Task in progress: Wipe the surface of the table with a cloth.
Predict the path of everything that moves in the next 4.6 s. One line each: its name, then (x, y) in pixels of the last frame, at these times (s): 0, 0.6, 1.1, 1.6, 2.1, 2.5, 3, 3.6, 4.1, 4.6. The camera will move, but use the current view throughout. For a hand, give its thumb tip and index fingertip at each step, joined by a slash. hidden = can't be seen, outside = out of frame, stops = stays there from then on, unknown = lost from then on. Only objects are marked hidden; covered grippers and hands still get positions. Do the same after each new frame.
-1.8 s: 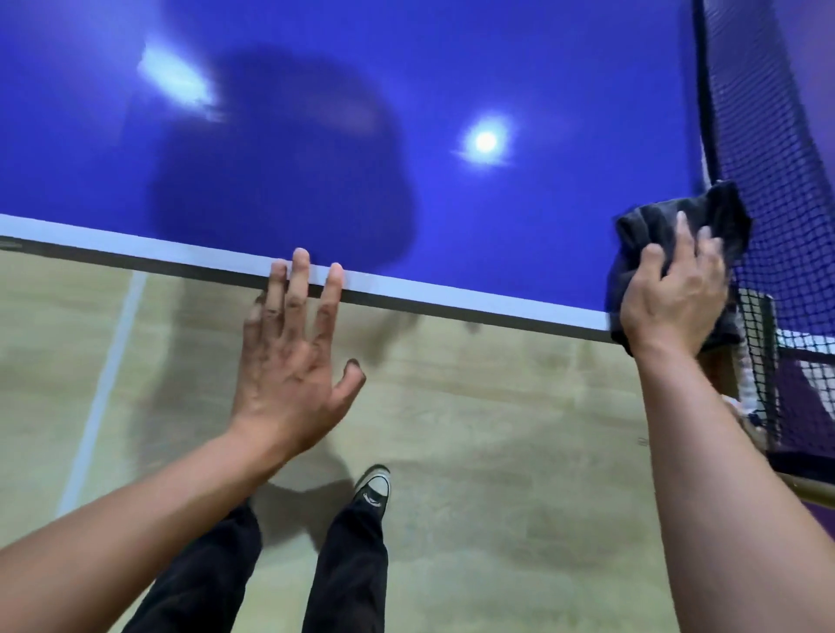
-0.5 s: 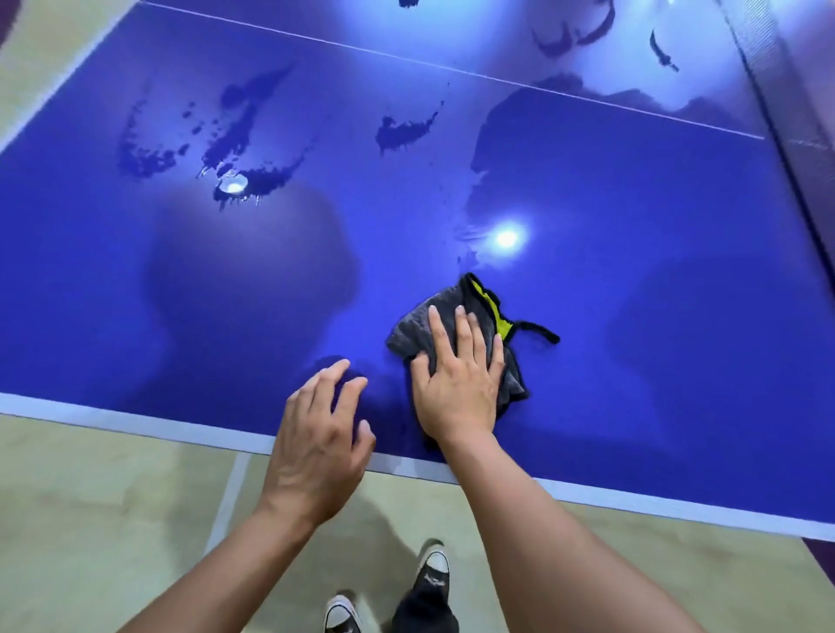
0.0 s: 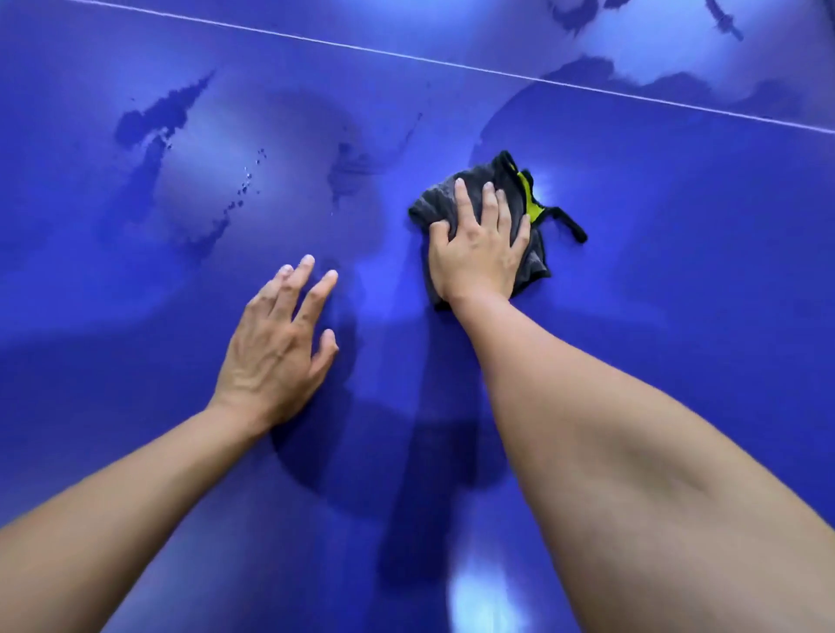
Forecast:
dark grey and yellow cloth: (483, 228) (501, 87) (439, 215) (375, 469) (317, 584) (351, 327) (411, 133) (401, 96) (320, 297) (188, 584)
left hand: (325, 330)/(322, 279) (312, 302)/(308, 250) (310, 300)/(311, 259) (276, 351)/(292, 306) (182, 490)/(197, 426) (234, 340)/(246, 294) (260, 295)/(266, 249) (265, 303)/(271, 256) (212, 311)/(232, 274) (25, 544)/(40, 477)
right hand: (448, 227)/(467, 186) (473, 84)/(481, 58) (405, 218)/(412, 178) (335, 477)/(345, 413) (272, 592)/(274, 522) (314, 341)/(319, 289) (381, 131)/(387, 98) (371, 99)/(375, 68) (279, 304)/(282, 254) (137, 601)/(142, 522)

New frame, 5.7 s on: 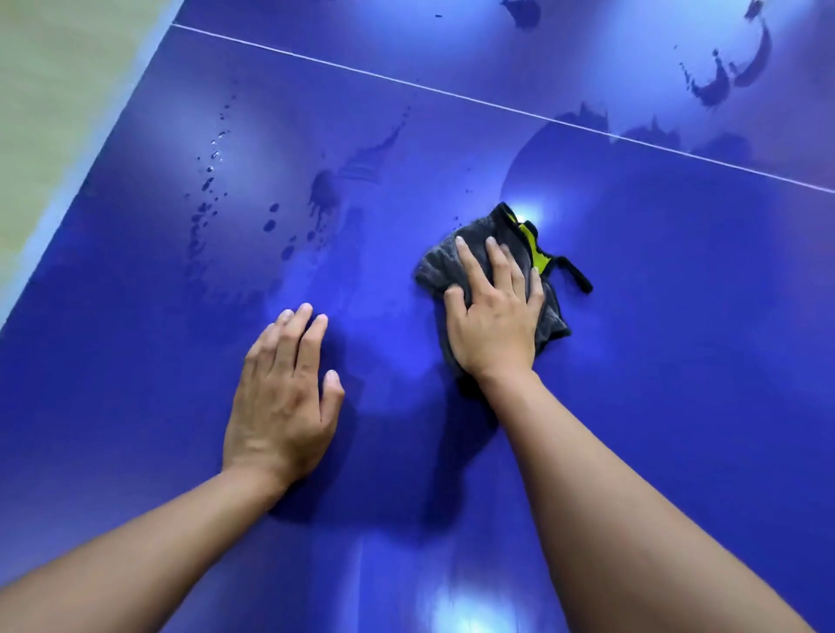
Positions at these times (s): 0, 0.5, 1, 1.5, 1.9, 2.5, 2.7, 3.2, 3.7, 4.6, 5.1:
dark grey and yellow cloth: (493, 287) (509, 124) (445, 219) (382, 440) outside (292, 468) (331, 324) (394, 107) (363, 108) outside (62, 574)
left hand: (325, 371)/(312, 323) (321, 372)/(312, 320) (323, 370)/(314, 323) (236, 450)/(241, 392) outside/(128, 587) (123, 443)/(134, 418) (124, 308)/(132, 277) (138, 267)/(147, 224) (137, 268)/(146, 224) outside outside
right hand: (460, 288)/(464, 244) (478, 118)/(483, 92) (411, 223)/(411, 184) (335, 447)/(344, 386) outside (245, 481)/(243, 417) (290, 326)/(295, 274) (359, 101)/(372, 74) (328, 110)/(334, 75) outside/(37, 618) (4, 594)/outside

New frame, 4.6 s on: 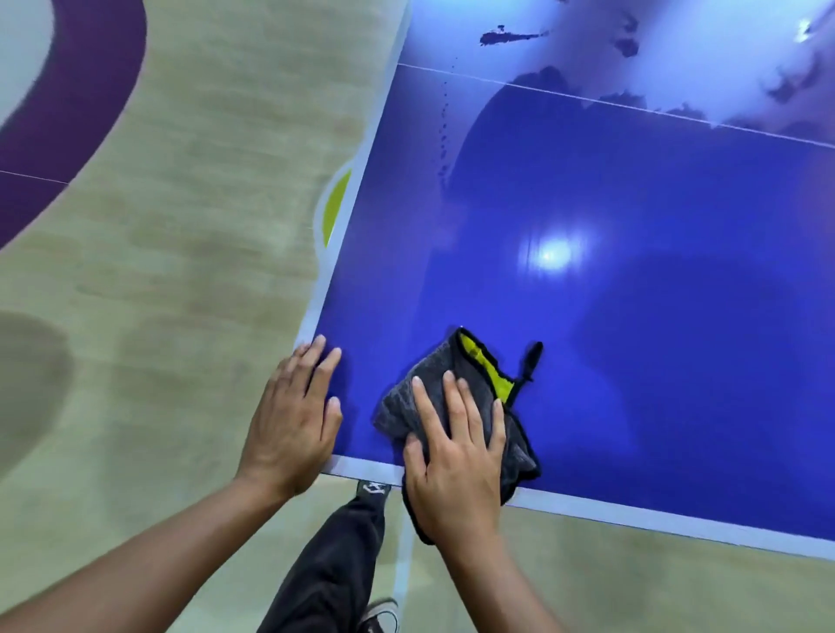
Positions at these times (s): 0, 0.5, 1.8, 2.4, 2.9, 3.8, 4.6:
dark grey and yellow cloth: (457, 424) (425, 360) (439, 89) (407, 119) (402, 133) (381, 436) (685, 401)
left hand: (331, 401)/(331, 358) (322, 367)/(328, 339) (380, 191)/(376, 162) (380, 191)/(375, 166) (364, 192)/(368, 178) (279, 516)/(306, 473) (544, 418)/(544, 404)
right hand: (413, 437)/(418, 382) (390, 372)/(383, 325) (421, 88)/(418, 70) (394, 126)/(380, 109) (378, 137)/(366, 115) (337, 456)/(338, 402) (650, 390)/(671, 356)

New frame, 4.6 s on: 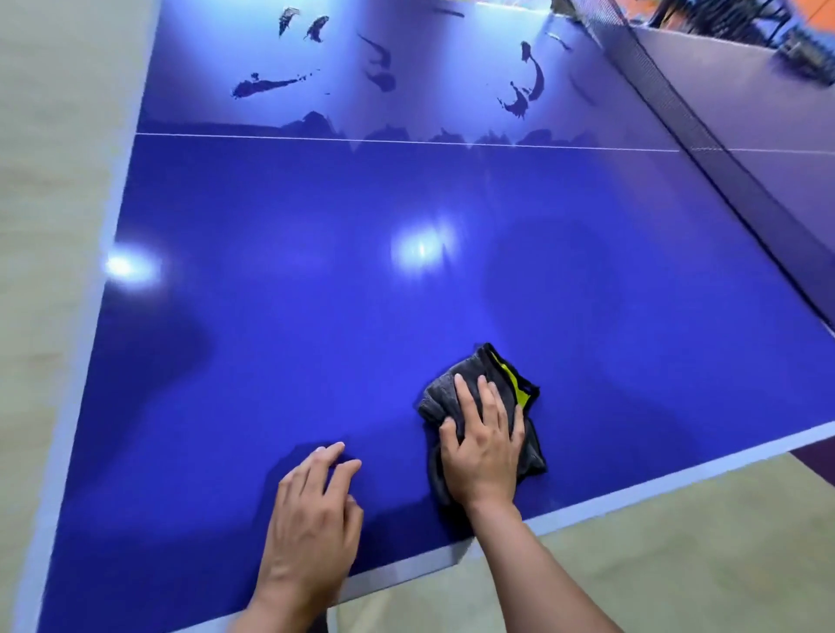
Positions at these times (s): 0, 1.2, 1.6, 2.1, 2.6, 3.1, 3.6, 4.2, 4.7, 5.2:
dark grey and yellow cloth: (480, 420) (535, 184) (387, 177) (549, 182) (417, 200) (515, 226) (428, 261) (589, 296) (419, 351) (632, 342)
left hand: (345, 503)/(354, 478) (438, 264)/(422, 242) (439, 266)/(422, 243) (439, 264)/(425, 242) (393, 325)/(373, 307) (384, 356)/(362, 335) (403, 435)/(390, 404) (461, 493)/(440, 453) stops
right hand: (451, 421)/(463, 381) (515, 176)/(524, 161) (369, 183)/(358, 161) (532, 177)/(535, 163) (395, 210)/(389, 183) (496, 228)/(499, 207) (404, 269)/(403, 238) (570, 296)/(571, 272) (398, 376)/(386, 340) (617, 342)/(621, 316)

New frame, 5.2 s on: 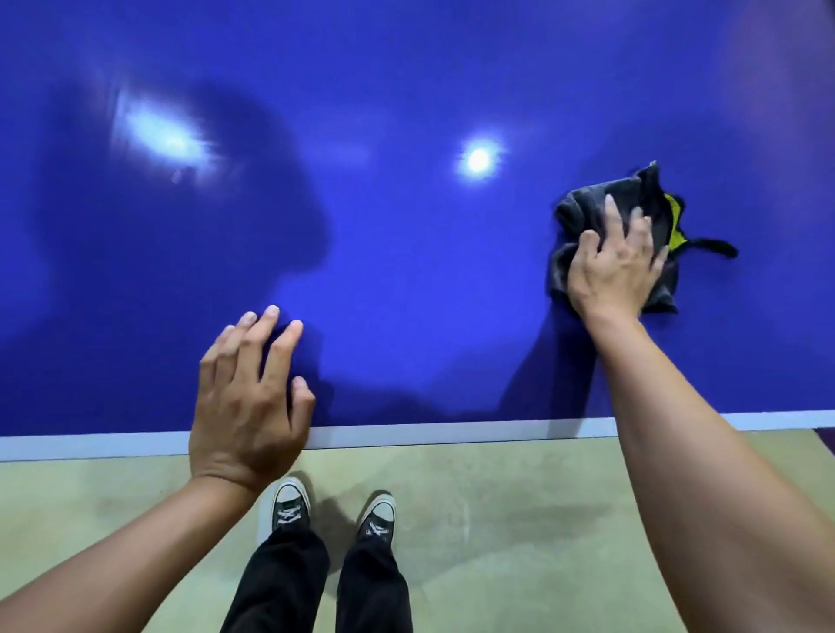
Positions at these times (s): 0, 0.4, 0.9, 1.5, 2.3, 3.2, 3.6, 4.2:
dark grey and yellow cloth: (616, 241) (332, 265) (597, 342) (229, 294) (258, 16) outside outside (285, 26)
left hand: (293, 373)/(283, 325) (252, 374)/(242, 322) (209, 414)/(195, 358) (23, 358)/(44, 320) outside outside outside outside
right hand: (591, 237)/(614, 205) (295, 295)/(291, 241) (566, 339)/(589, 297) (183, 317)/(180, 261) (217, 10)/outside outside outside (249, 15)/outside

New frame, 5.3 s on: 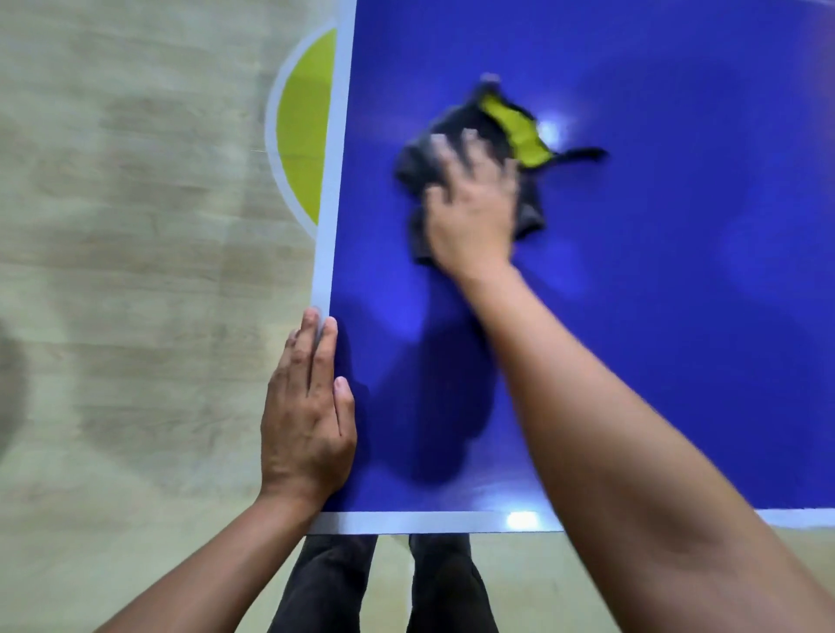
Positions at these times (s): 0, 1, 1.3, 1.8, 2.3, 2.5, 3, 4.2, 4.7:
dark grey and yellow cloth: (472, 172) (465, 328) (433, 371) (591, 440) (365, 296) (345, 385) (317, 515) outside outside
left hand: (335, 377)/(325, 323) (345, 562)/(341, 509) (343, 582)/(344, 518) (332, 590)/(335, 524) (254, 605)/(264, 535) (201, 597)/(212, 524) outside/(33, 595) outside outside
right hand: (437, 193)/(442, 148) (428, 356)/(426, 297) (409, 399)/(396, 346) (549, 444)/(572, 393) (319, 305)/(327, 254) (295, 407)/(305, 348) (292, 539)/(275, 504) outside outside

